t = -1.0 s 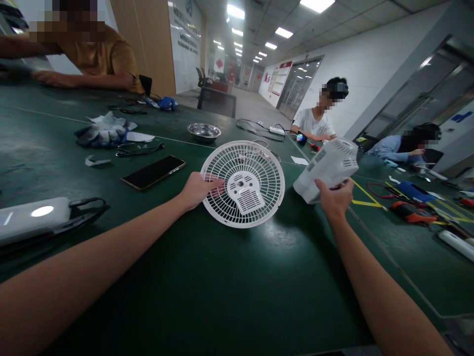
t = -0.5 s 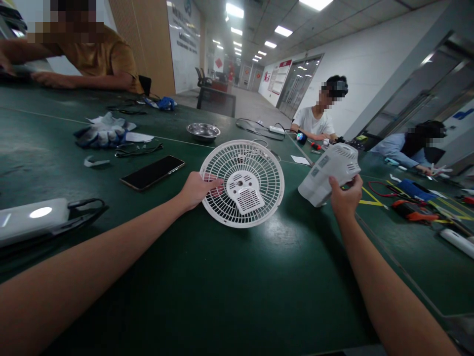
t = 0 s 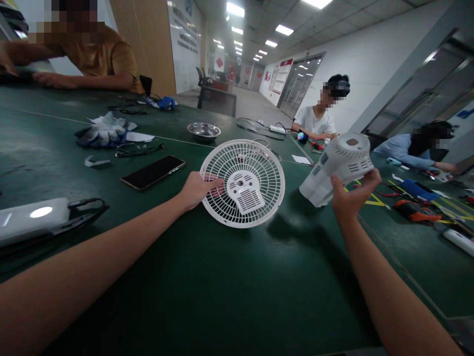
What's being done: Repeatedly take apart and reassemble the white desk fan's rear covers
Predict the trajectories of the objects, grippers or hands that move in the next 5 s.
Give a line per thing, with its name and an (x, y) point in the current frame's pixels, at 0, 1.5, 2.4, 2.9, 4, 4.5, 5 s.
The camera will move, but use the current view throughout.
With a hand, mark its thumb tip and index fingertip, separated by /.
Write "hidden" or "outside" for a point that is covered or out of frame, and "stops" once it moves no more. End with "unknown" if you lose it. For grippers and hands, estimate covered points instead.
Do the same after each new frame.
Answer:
white fan grille with motor: (243, 184) (253, 188) (237, 207) (237, 206) (235, 211) (232, 218) (231, 219)
white vented motor cover: hidden hidden (278, 181) (282, 178) (257, 189) (256, 192) (254, 195)
stack of white motor covers: (337, 169) (323, 180) stops
left hand: (223, 181)/(222, 182) (225, 174)/(227, 174) (224, 181)/(228, 181) (224, 180)/(227, 179) (244, 204)/(244, 180) (244, 209)/(242, 189) (239, 211)/(244, 187)

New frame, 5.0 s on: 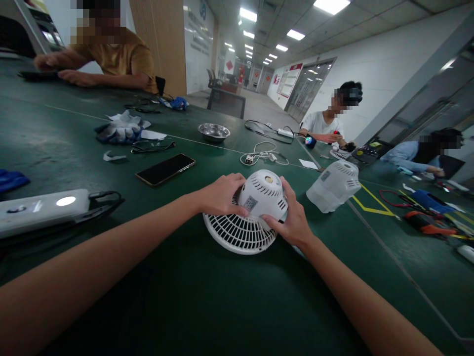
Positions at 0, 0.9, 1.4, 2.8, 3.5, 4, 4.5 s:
white fan grille with motor: (241, 220) (251, 212) (251, 210) (261, 193) stops
white vented motor cover: (263, 197) (260, 200) (265, 197) hidden (304, 192) stops
stack of white motor covers: (333, 186) (333, 186) (333, 186) (333, 186) (337, 183) (320, 168) hidden
left hand: (248, 212)/(254, 189) (249, 220)/(262, 174) (255, 214)/(260, 173) (239, 185)/(237, 184) stops
right hand: (264, 217)/(280, 177) (268, 223)/(272, 184) (261, 222)/(280, 180) unknown

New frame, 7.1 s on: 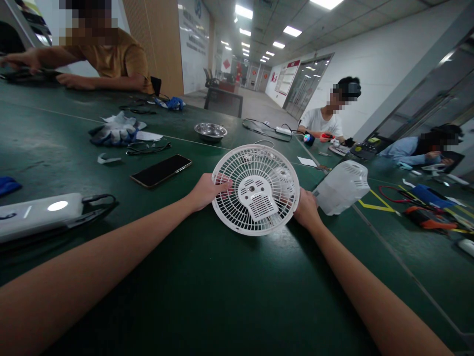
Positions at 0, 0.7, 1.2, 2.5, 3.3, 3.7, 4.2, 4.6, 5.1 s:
white fan grille with motor: (256, 190) (256, 186) hidden (245, 206) stops
white vented motor cover: (302, 190) (302, 190) (302, 190) (289, 180) stops
left hand: (233, 184)/(232, 183) (233, 181)/(231, 182) (219, 162)/(233, 176) (229, 180)/(232, 183) stops
right hand: (284, 195)/(292, 187) (278, 198)/(263, 199) unknown

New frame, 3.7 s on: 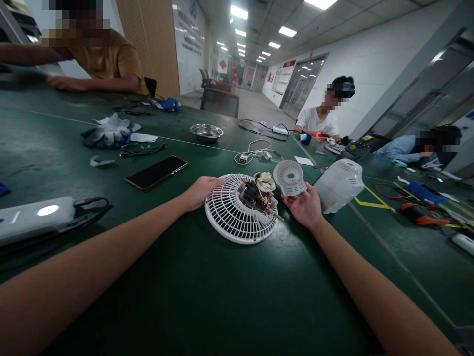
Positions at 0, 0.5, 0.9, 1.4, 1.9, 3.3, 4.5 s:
white fan grille with motor: (241, 208) (241, 208) (241, 208) (241, 207) (241, 208) (240, 209) (235, 226)
white vented motor cover: (289, 178) (289, 178) (288, 178) (287, 180) (278, 177) (261, 190) (259, 199)
left hand: (225, 181)/(229, 184) (226, 181)/(229, 184) (225, 181)/(229, 184) (225, 181)/(229, 184) (226, 181)/(229, 185) (226, 181)/(230, 185) (244, 218)/(248, 191)
right hand: (304, 183)/(295, 181) (304, 183)/(294, 182) (303, 183)/(294, 182) (301, 183)/(292, 182) (285, 195)/(297, 175) (267, 211)/(282, 181) (262, 223)/(275, 183)

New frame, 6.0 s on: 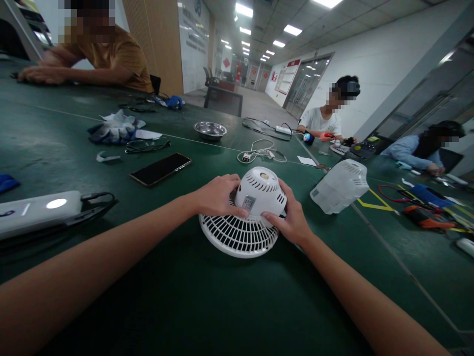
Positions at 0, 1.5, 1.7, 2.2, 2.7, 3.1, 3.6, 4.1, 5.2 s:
white fan grille with motor: (238, 222) (251, 211) (250, 212) (250, 205) (248, 205) (248, 205) (260, 190) (258, 193) (257, 192)
white vented motor cover: (261, 195) (260, 200) (259, 200) (268, 188) (270, 186) (274, 183) (268, 192) (306, 181) (304, 184)
left hand: (246, 213)/(250, 191) (242, 229)/(257, 174) (245, 228)/(258, 175) (234, 182)/(236, 165) (229, 178)/(228, 182) (219, 168)/(227, 180) (236, 182)/(238, 181) (236, 185)/(235, 186) (235, 186)/(235, 186)
right hand: (263, 214)/(275, 178) (265, 226)/(270, 185) (263, 228)/(270, 184) (281, 207)/(288, 175) (271, 209)/(286, 175) (274, 204)/(291, 175) (282, 194)/(263, 198) (294, 189)/(314, 174) (327, 185)/(356, 182)

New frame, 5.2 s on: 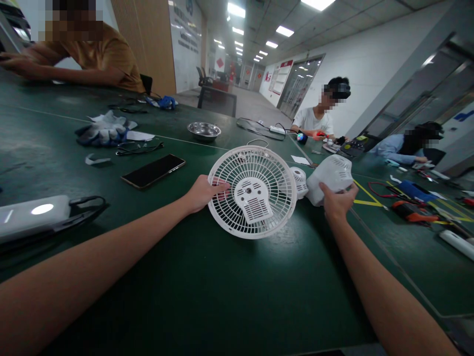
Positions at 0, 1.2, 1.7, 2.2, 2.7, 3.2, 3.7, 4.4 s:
stack of white motor covers: (330, 179) (323, 176) (322, 177) (320, 174) (333, 157) (311, 163) (326, 172) (337, 168)
right hand: (320, 183)/(347, 180) (333, 184)/(332, 176) (351, 179)/(339, 185) (306, 190)/(337, 175) (317, 175)/(347, 168) (304, 179)/(326, 169) (327, 179)/(347, 171) (336, 173)/(366, 166)

